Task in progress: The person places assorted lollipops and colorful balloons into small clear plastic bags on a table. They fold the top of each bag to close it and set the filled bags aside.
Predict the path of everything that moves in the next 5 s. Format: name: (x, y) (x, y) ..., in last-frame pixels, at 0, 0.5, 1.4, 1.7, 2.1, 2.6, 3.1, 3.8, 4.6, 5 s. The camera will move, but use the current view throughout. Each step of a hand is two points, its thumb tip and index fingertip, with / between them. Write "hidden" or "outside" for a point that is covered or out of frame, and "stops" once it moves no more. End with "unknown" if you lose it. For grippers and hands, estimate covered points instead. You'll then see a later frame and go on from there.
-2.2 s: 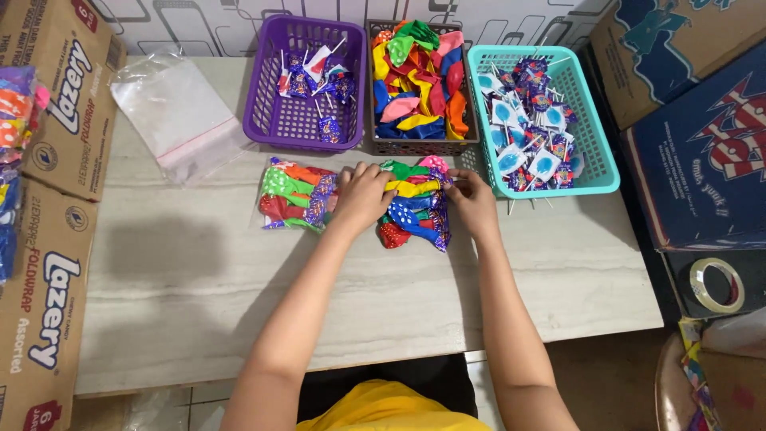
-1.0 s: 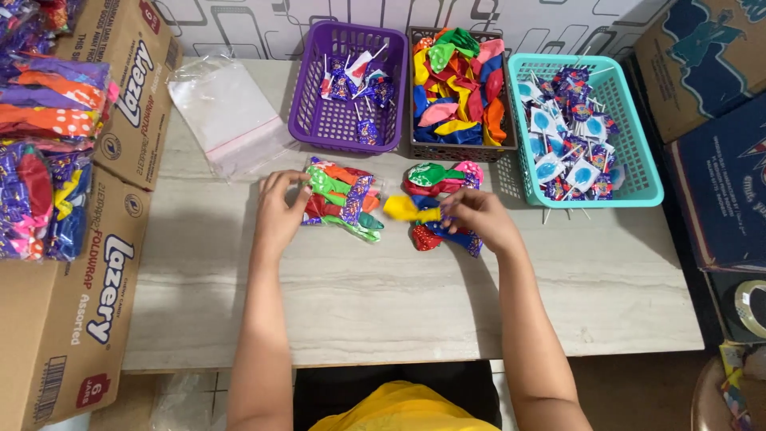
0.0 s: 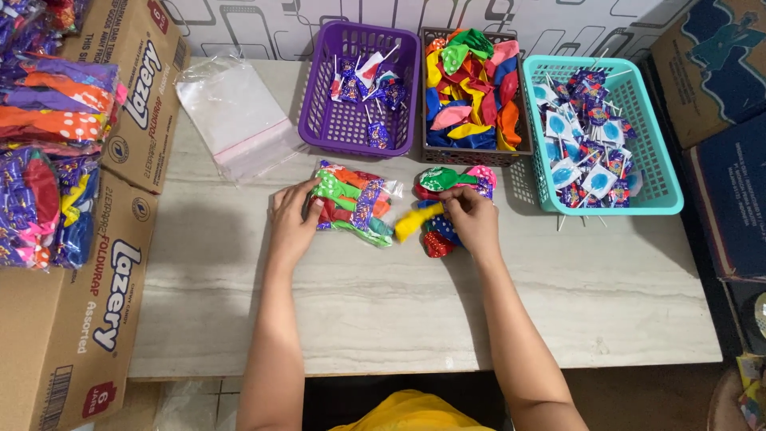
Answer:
clear plastic bag filled with balloons and lollipops: (353, 204) (351, 204) (349, 203) (351, 200) (350, 205) (344, 220) (342, 220) (340, 218) (356, 207) (356, 207)
yellow balloon with lollipop: (416, 219) (399, 196) (352, 178) (356, 174) (347, 180) (338, 192) (335, 191) (319, 189) (336, 174) (336, 174)
left hand: (321, 202)/(320, 181) (319, 201)/(319, 179) (332, 209)/(319, 177) (332, 209)/(321, 176) (329, 217)/(315, 180) (325, 211)/(319, 182) (329, 207)/(329, 186) (363, 208)/(363, 183) (416, 192)/(421, 171) (430, 183)/(434, 175)
right hand: (452, 203)/(443, 195) (436, 199)/(430, 190) (381, 192)/(378, 184) (383, 191)/(382, 177) (377, 191)/(382, 175) (369, 201)/(381, 207) (362, 202)/(370, 214) (462, 186)/(449, 175) (493, 187)/(486, 178) (490, 187)/(487, 179)

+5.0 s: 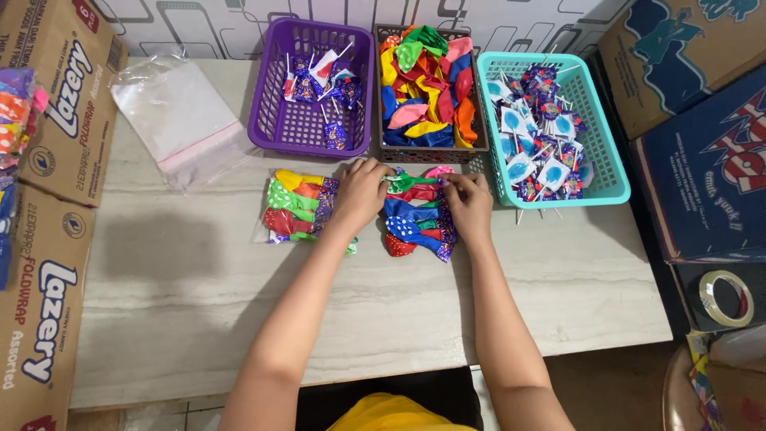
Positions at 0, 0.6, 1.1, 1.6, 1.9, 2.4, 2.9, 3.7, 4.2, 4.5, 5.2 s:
green polka-dot balloon with lollipop: (407, 182) (365, 194) (396, 189) (365, 226) (361, 216) (339, 210) (351, 226) (351, 199) (358, 191) (358, 193) (346, 204)
left hand: (388, 184)/(391, 176) (336, 197)/(344, 188) (274, 208)/(275, 198) (274, 216)/(274, 200) (275, 217)/(274, 200) (267, 213)/(272, 197) (264, 211)/(272, 196) (315, 210)/(311, 198) (323, 218)/(309, 204) (327, 223)/(314, 199) (306, 212)/(304, 200)
right hand: (448, 185)/(445, 177) (401, 193)/(407, 172) (424, 191)/(427, 184) (381, 238)/(379, 223) (388, 220)/(389, 210) (358, 223)/(360, 214) (387, 224)/(379, 219) (382, 213)/(384, 206) (388, 209)/(389, 203) (387, 209)/(389, 204) (358, 233)/(350, 216)

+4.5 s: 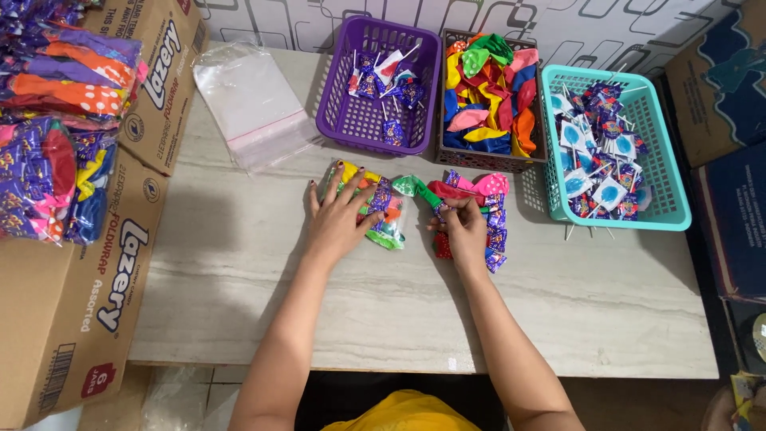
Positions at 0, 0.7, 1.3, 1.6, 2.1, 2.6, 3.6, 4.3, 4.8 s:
green polka-dot balloon with lollipop: (418, 189) (405, 198) (392, 190) (393, 189) (410, 204) (406, 199) (388, 214) (361, 211) (361, 218)
left hand: (387, 214)/(375, 190) (366, 202)/(365, 190) (359, 198)/(362, 196) (361, 202)/(364, 198) (381, 214)/(371, 198) (345, 198)/(347, 181) (351, 238)/(337, 180) stops
right hand: (445, 208)/(446, 204) (413, 228)/(407, 211) (399, 211)/(381, 191) (398, 209)/(383, 186) (413, 231)/(429, 217) (426, 209)/(432, 205) (417, 224)/(412, 212) (384, 208)/(390, 203) (391, 208)/(385, 205)

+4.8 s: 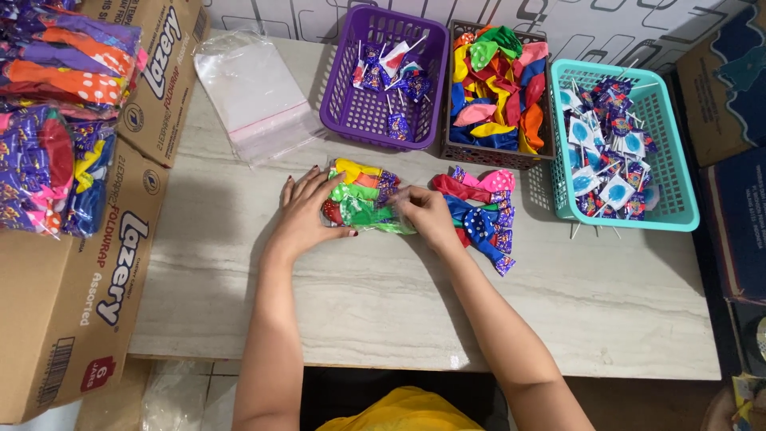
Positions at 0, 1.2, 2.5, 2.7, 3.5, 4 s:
green polka-dot balloon with lollipop: (365, 213) (368, 196) (354, 219) (349, 221) (345, 219) (346, 215)
right hand: (396, 203)/(390, 201) (397, 201)/(395, 191) (387, 206)/(377, 206) (375, 218)/(371, 215) (378, 220)/(374, 208) (384, 211)/(383, 199)

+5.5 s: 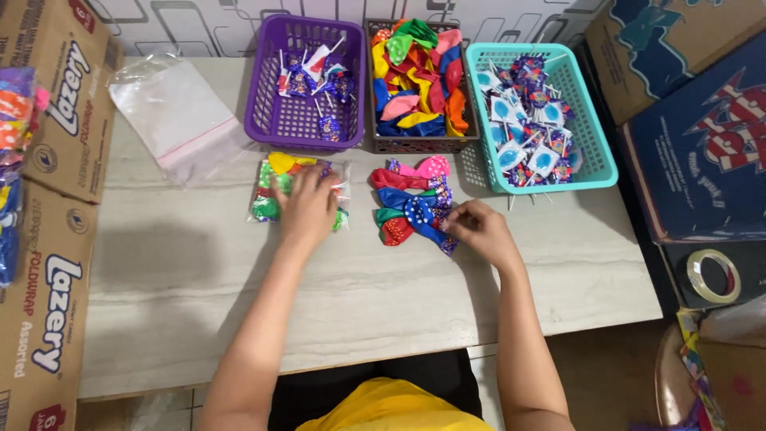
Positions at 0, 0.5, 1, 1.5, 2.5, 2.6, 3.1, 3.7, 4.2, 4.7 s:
green polka-dot balloon with lollipop: (266, 210) (275, 210) (275, 210) (259, 212) (277, 212) (277, 213) (282, 216) (282, 216) (284, 217) (293, 221)
blue polka-dot balloon with lollipop: (421, 215) (429, 224) (421, 216) (406, 174) (375, 204) (375, 210) (381, 209) (385, 208) (356, 204) (317, 185)
left hand: (335, 195)/(336, 181) (410, 215)/(407, 210) (398, 210)/(402, 201) (318, 183)/(320, 181) (263, 190)/(268, 174) (259, 186)/(265, 174) (267, 185)/(267, 172) stops
right hand: (443, 228)/(447, 221) (456, 251)/(462, 244) (455, 228)/(459, 226) (427, 190)/(434, 178) (360, 210)/(360, 190) (366, 217)/(363, 197) (393, 213)/(392, 202) (395, 208)/(399, 207) (358, 207)/(358, 208) (314, 193)/(321, 188)

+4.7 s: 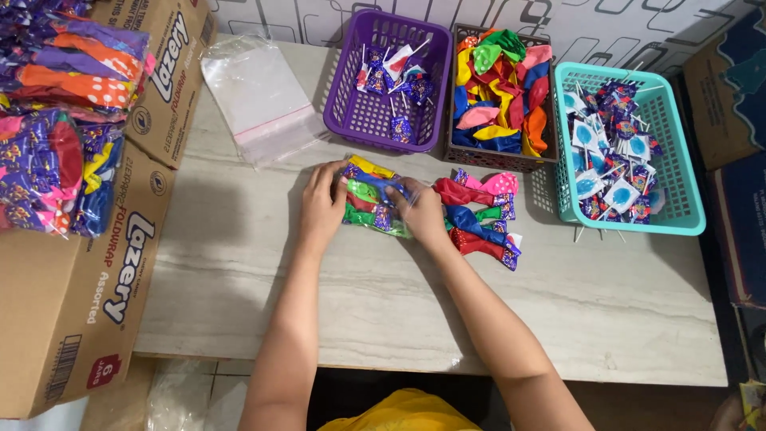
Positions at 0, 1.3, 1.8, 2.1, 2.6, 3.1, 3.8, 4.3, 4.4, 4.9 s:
yellow balloon with lollipop: (369, 166) (353, 160) hidden hidden hidden hidden hidden hidden hidden hidden
green polka-dot balloon with lollipop: (358, 217) (362, 218) (365, 220) (368, 221) hidden hidden (337, 207) stops
plain blue balloon with lollipop: (468, 221) (468, 221) (468, 221) (468, 221) (468, 221) (468, 221) (468, 221) (496, 226) (498, 225) (470, 195)
left hand: (343, 178)/(346, 161) (356, 181)/(347, 155) (361, 188)/(367, 172) (365, 188)/(370, 175) (375, 194)/(376, 175) (387, 198)/(392, 174) (417, 201)/(416, 187) (462, 211)/(461, 207) (466, 215)/(469, 203) (422, 191)/(430, 185)
right hand: (383, 192)/(389, 187) (399, 193)/(397, 184) (398, 189)/(399, 179) (395, 188)/(398, 176) (402, 179)/(403, 173) (398, 178)/(399, 171) (528, 206)/(529, 200) (511, 245)/(514, 229) (508, 240)/(513, 227) (486, 213)/(493, 198)

